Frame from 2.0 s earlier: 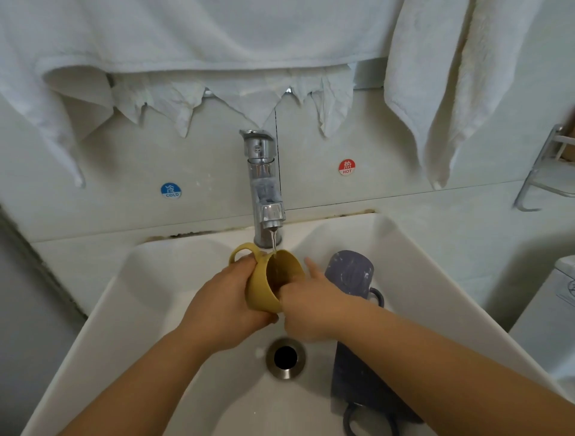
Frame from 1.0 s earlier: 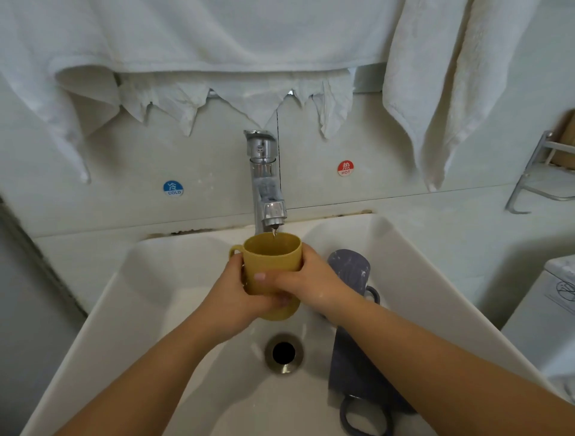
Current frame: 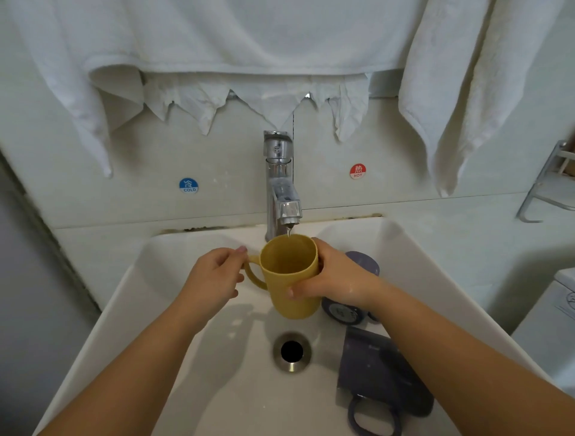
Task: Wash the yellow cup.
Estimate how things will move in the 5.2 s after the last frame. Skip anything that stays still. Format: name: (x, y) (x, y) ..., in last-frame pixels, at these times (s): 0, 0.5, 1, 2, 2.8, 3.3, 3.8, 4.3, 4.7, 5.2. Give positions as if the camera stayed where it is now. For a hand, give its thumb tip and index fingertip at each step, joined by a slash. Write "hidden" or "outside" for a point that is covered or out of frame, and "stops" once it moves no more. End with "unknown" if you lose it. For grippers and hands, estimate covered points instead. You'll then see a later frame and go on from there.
yellow cup: (292, 275) (288, 278) (289, 280) (282, 298) (289, 267) (281, 273) (275, 274) (262, 275) (245, 271) (286, 275)
left hand: (240, 242)/(250, 256) (241, 241)/(249, 253) (241, 240)/(251, 251) (262, 257)/(259, 274) (288, 261)/(280, 240) (303, 315)/(281, 264) (284, 303)/(282, 266) (277, 284)/(275, 270) (260, 270)/(266, 255) (302, 288)/(275, 250)
right hand: (282, 290)/(285, 244) (274, 276)/(285, 245) (273, 278)/(283, 247) (279, 253)/(279, 293) (287, 234)/(304, 228) (291, 221)/(289, 250) (277, 274)/(282, 251) (293, 234)/(295, 251) (284, 236)/(284, 251) (318, 243)/(324, 260)

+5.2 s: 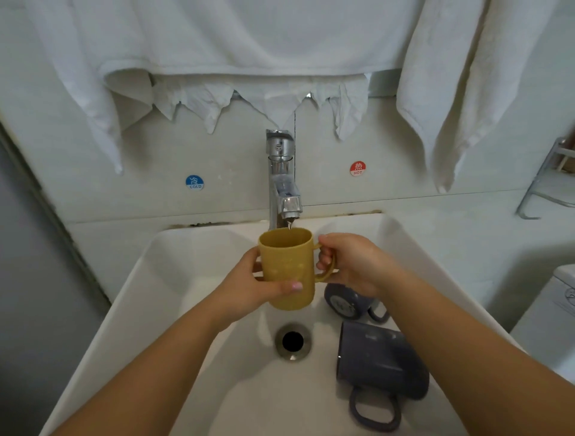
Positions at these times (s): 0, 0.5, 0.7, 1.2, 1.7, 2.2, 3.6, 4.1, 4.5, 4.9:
yellow cup: (287, 268) (296, 269) (299, 269) (298, 267) (287, 266) (270, 263) (233, 283) (237, 293) (241, 295) (250, 268)
left hand: (302, 279)/(277, 245) (241, 226)/(246, 236) (264, 234)/(257, 241) (301, 288)/(275, 243) (300, 287)/(282, 242) (243, 287)/(274, 236) (258, 272)/(231, 288) (212, 316)/(231, 257) (216, 299)/(257, 251) (260, 309)/(255, 238)
right hand: (318, 237)/(324, 253) (326, 240)/(334, 254) (328, 239)/(335, 253) (328, 237)/(336, 254) (319, 238)/(320, 255) (329, 241)/(333, 235) (305, 222)/(308, 204) (307, 192)/(304, 127) (316, 193)/(285, 136) (332, 265)/(325, 263)

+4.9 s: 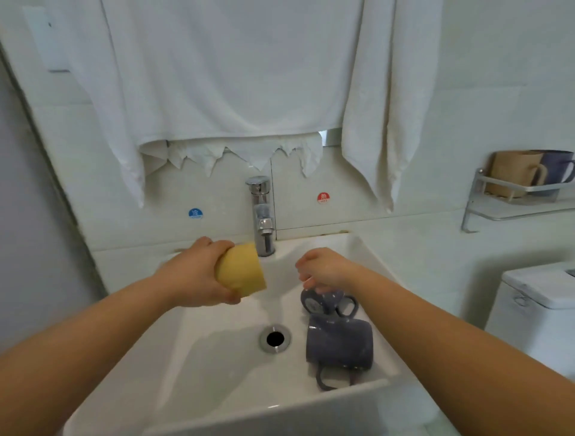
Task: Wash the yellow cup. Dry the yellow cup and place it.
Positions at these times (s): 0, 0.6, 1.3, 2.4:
yellow cup: (236, 270) (434, 182) outside outside
left hand: (243, 298)/(240, 249) (463, 170)/(437, 174) outside outside
right hand: (300, 269)/(296, 269) (465, 149)/(447, 170) outside outside

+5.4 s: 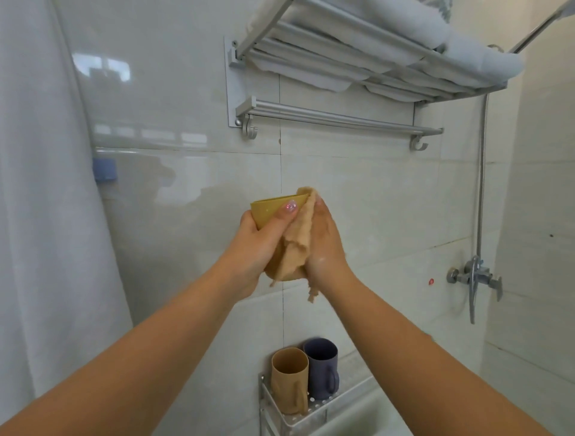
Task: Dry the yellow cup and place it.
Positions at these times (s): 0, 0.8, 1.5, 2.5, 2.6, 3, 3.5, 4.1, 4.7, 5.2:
yellow cup: (279, 232) (293, 237) (304, 242) (306, 237) (306, 234) (316, 238) (310, 224) (309, 246) (314, 263) (298, 250)
beige cloth: hidden (309, 256) (319, 257) (331, 228) (335, 227) (331, 247) (319, 233) (338, 274) (356, 249) (329, 252)
left hand: (302, 197)/(284, 208) (281, 200)/(294, 219) (281, 234)/(296, 239) (281, 205)/(280, 241) (286, 205)/(285, 240) (286, 198)/(277, 234) (292, 198)/(295, 238) (312, 223)/(311, 227) (312, 248)/(312, 236) (316, 234)/(280, 225)

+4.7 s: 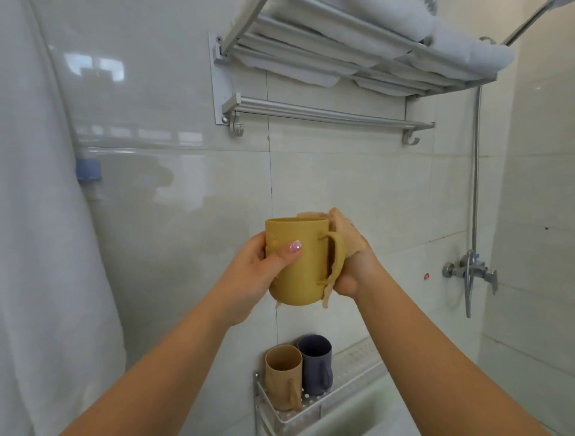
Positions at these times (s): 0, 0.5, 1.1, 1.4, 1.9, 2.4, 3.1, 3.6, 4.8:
yellow cup: (298, 260) (285, 246) (287, 238) (299, 246) (289, 235) (289, 239) (279, 217) (276, 204) (293, 233)
beige cloth: (343, 245) (315, 248) (319, 245) (328, 252) (322, 232) (322, 222) (311, 247) (289, 268) (301, 290)
left hand: (296, 244)/(297, 233) (302, 230)/(267, 222) (314, 217)/(272, 208) (313, 222)/(285, 214) (295, 211)/(270, 204) (303, 207)/(272, 210) (295, 205)/(257, 193) (299, 202)/(250, 165) (318, 239)/(272, 192)
right hand: (331, 208)/(303, 220) (313, 200)/(314, 217) (314, 191)/(312, 207) (325, 175)/(326, 211) (317, 195)/(309, 204) (316, 194)/(318, 208) (307, 208)/(287, 225) (286, 227)/(284, 236) (307, 241)/(282, 246)

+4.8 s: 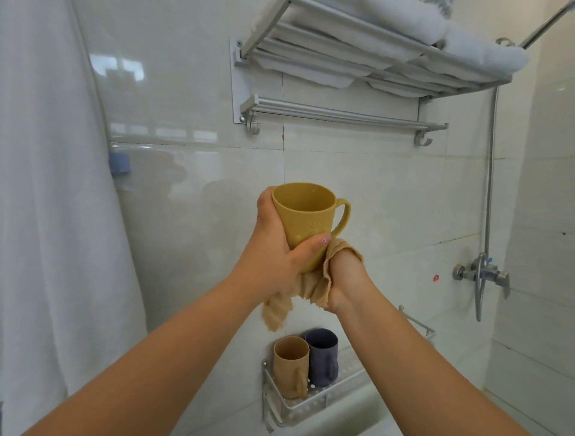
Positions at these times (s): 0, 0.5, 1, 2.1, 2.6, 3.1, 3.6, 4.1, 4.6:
yellow cup: (305, 225) (293, 228) (301, 256) (284, 270) (282, 263) (285, 259) (285, 253) (282, 275) (290, 262)
beige cloth: (310, 280) (319, 266) (330, 250) (327, 288) (316, 283) (312, 286) (314, 285) (319, 306) (316, 269)
left hand: (328, 231)/(286, 187) (309, 261)/(301, 202) (313, 274)/(319, 229) (296, 281)/(298, 258) (296, 282)/(306, 245) (290, 264)/(282, 226) (302, 289)/(295, 245) (292, 292)/(302, 269) (307, 291)/(297, 240)

